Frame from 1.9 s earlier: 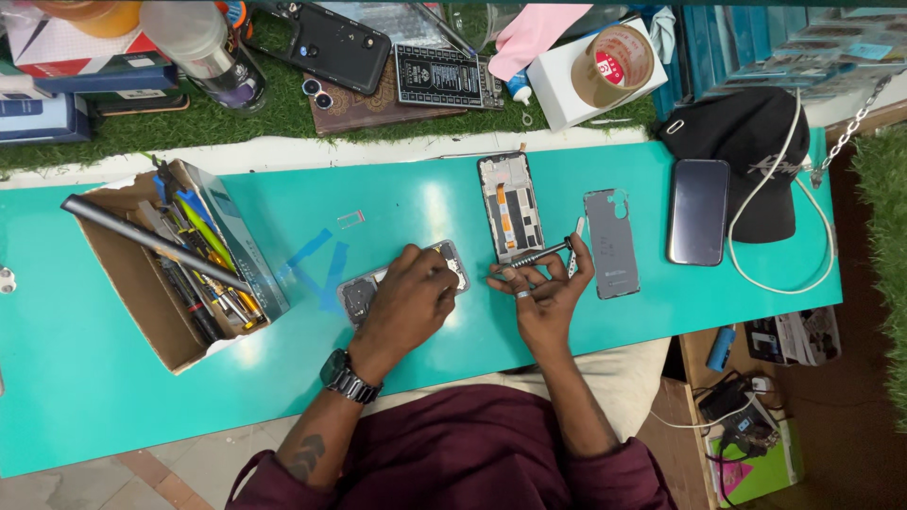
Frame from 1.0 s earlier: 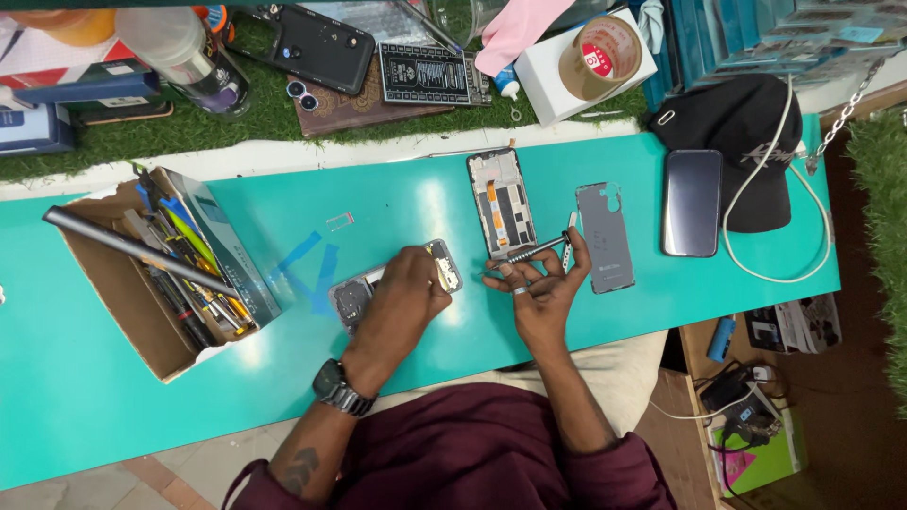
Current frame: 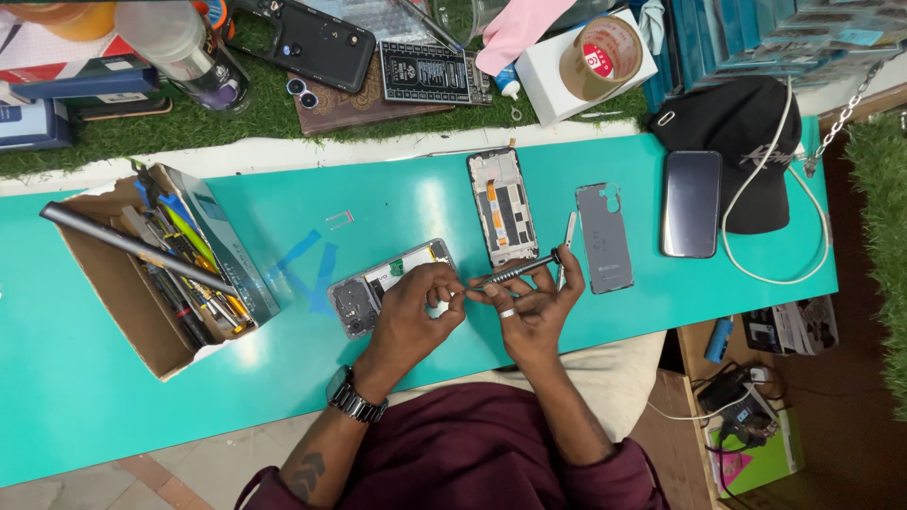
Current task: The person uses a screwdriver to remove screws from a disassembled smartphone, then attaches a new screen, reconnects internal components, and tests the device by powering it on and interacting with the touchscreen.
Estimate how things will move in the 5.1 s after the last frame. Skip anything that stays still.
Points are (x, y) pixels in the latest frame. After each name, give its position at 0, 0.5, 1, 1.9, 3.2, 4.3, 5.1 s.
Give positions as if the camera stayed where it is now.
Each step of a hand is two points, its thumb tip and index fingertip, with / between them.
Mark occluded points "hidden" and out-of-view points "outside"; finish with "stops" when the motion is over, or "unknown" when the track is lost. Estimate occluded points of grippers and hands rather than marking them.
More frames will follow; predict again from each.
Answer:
precision screwdriver: (516, 271) (493, 273) (476, 274) hidden (465, 303) (520, 307) (502, 315)
left hand: (462, 298)/(453, 277) (444, 296)/(450, 278) (439, 293)/(443, 280) (387, 205)/(389, 204) (389, 207)/(392, 198) (466, 331)/(452, 304) (457, 331)/(450, 301)
right hand: (492, 286)/(558, 244) (481, 287)/(524, 254) (470, 290)/(501, 261) (457, 319)/(440, 302) (455, 309)/(460, 289) (503, 321)/(558, 290) (485, 331)/(533, 300)

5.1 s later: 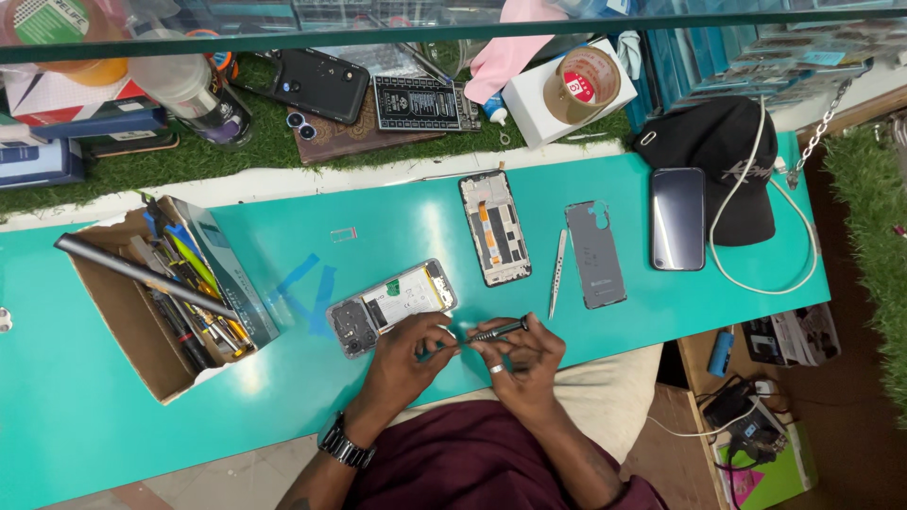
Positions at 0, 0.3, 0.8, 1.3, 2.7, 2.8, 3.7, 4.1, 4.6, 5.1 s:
precision screwdriver: (497, 331) (468, 283) (449, 276) (439, 282) (500, 269) (501, 269) (488, 273) (477, 278) (456, 275) (445, 278)
left hand: (454, 349)/(447, 319) (432, 305)/(438, 279) (423, 299)/(429, 273) (429, 303)/(428, 275) (456, 289)/(437, 275) (455, 290)/(437, 275) (457, 288)/(437, 274) (457, 291)/(439, 279) (425, 298)/(428, 285) (419, 302)/(426, 289)
right hand: (482, 348)/(527, 316) (467, 296)/(498, 265) (460, 287)/(486, 256) (450, 287)/(469, 259) (490, 283)/(543, 250) (489, 283)/(542, 252) (481, 286)/(533, 258) (472, 291)/(517, 264) (457, 285)/(490, 259) (447, 288)/(473, 265)

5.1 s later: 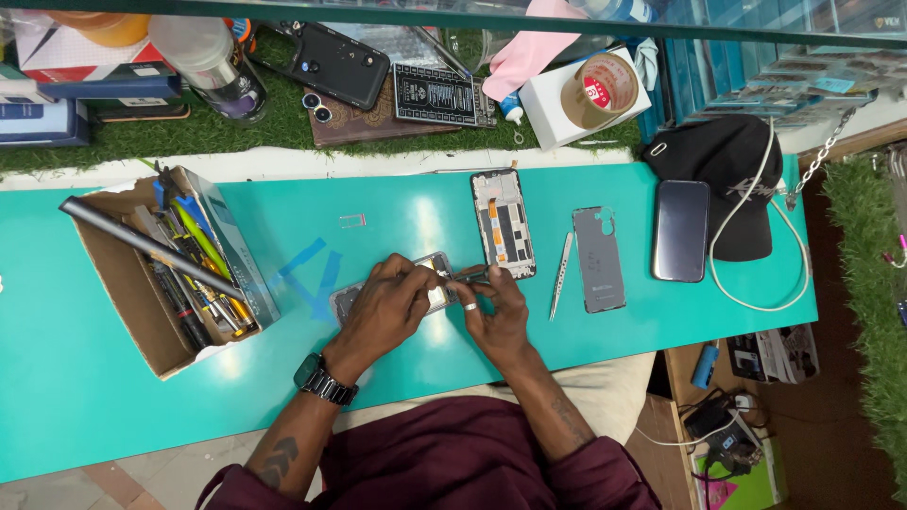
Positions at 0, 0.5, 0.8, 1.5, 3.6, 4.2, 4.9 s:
precision screwdriver: (468, 273) (450, 281) (451, 275) (448, 277) (430, 241) stops
opened smartphone body: (393, 293) (392, 291) (395, 291) (394, 291) (448, 322) (419, 264) (413, 272)
left hand: (424, 296)/(433, 284) (436, 306)/(438, 258) (438, 310)/(437, 262) (437, 310)/(432, 265) (385, 461)/(339, 366) (362, 302)/(383, 271) (364, 305)/(332, 271)
right hand: (454, 284)/(485, 262) (445, 296)/(454, 268) (458, 290)/(457, 266) (453, 289)/(449, 270) (646, 293)/(652, 253) (452, 330)/(450, 299) (587, 293)/(631, 279)

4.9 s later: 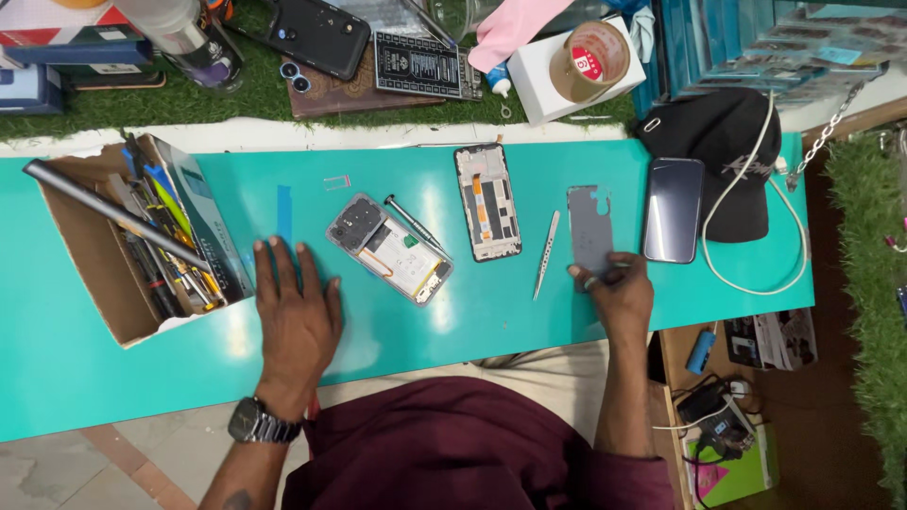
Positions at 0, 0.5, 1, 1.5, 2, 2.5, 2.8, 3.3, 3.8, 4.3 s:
phone back cover, iridescent blue with gray inside: (591, 237) (607, 260) (570, 319) (429, 262) (370, 239) (380, 234) (503, 236) (480, 259) (533, 295) (584, 249)
dual camera lens cover: (295, 76) (295, 76) (295, 76) (295, 76) (295, 76) (295, 76) (295, 76) (295, 76) (290, 72) (328, 225)
cardboard box of tools: (146, 238) (146, 238) (146, 238) (146, 238) (146, 238) (146, 238) (146, 238) (123, 234) (116, 232) (116, 232)
left hand: (337, 279)/(304, 244) (463, 351)/(457, 316) (493, 350)/(503, 344) (359, 275)/(335, 224) (339, 246)/(338, 212) (332, 240)/(331, 207) (355, 230)/(351, 199) (300, 208)/(280, 183) (302, 57)/(292, 35) (327, 222)/(315, 205)
right hand: (571, 273)/(617, 259) (603, 284)/(605, 284) (575, 362)/(543, 309) (431, 308)/(446, 260) (374, 278)/(382, 234) (390, 276)/(409, 231) (515, 265)/(513, 235) (482, 295)/(493, 257) (521, 324)/(546, 297) (552, 272)/(568, 255)

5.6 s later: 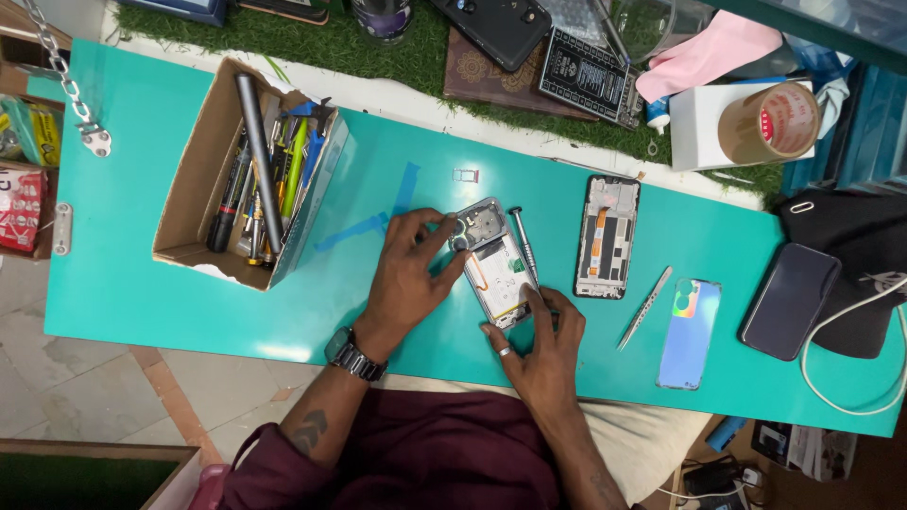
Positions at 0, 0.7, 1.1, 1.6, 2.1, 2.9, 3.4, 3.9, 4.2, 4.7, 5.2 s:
dual camera lens cover: (458, 234) (459, 234) (460, 234) (458, 237) (462, 237) (458, 235) (462, 231) (464, 232) (462, 234) (444, 247) hidden
left hand: (466, 258)/(454, 221) (463, 251)/(456, 223) (466, 251)/(456, 224) (476, 250)/(453, 223) (477, 261)/(458, 219) (467, 247)/(459, 218) (470, 243)/(466, 213) (474, 250)/(467, 227) (475, 253)/(461, 224) (457, 259)/(451, 220) (452, 273)/(460, 267)
right hand: (486, 330)/(528, 287) (485, 331)/(529, 289) (485, 331)/(530, 289) (485, 331)/(529, 289) (486, 332)/(529, 289) (485, 331)/(530, 290) (485, 330)/(530, 289) (485, 330)/(531, 290) (486, 330)/(530, 289) (488, 331)/(534, 289) (486, 289)/(489, 258)

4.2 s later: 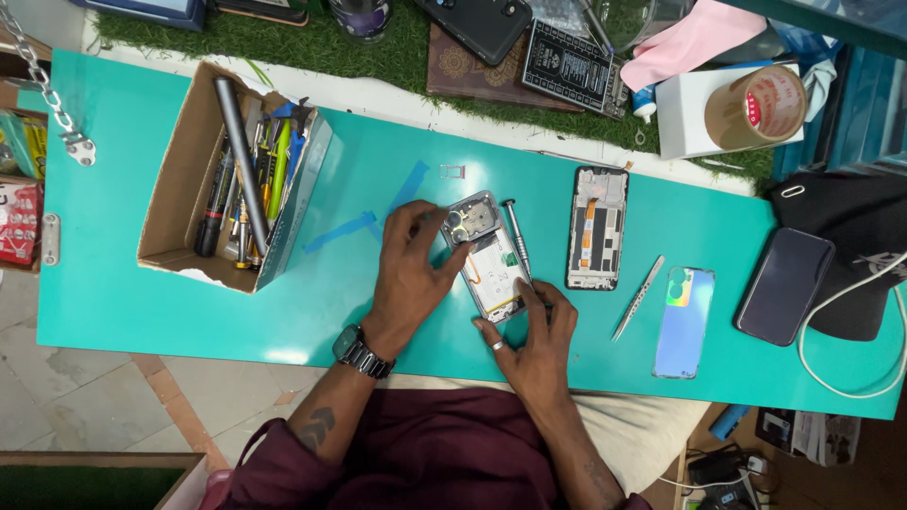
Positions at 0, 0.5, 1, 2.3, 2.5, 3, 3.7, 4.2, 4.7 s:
dual camera lens cover: (452, 229) (435, 244) hidden (452, 223) stops
left hand: (464, 248)/(449, 219) (446, 254)/(438, 215) (441, 268)/(448, 262) (444, 240)/(445, 207) (445, 239)/(443, 211) (440, 236)/(441, 211) (440, 233)/(445, 208) (440, 234)/(444, 210) (447, 234)/(445, 217)
right hand: (478, 325)/(521, 282) (480, 325)/(524, 281) (475, 283)/(476, 252) (459, 242)/(464, 223) (457, 244)/(462, 223) (456, 247)/(462, 226) (454, 247)/(459, 226) (456, 248)/(461, 227) (460, 250)/(461, 237)

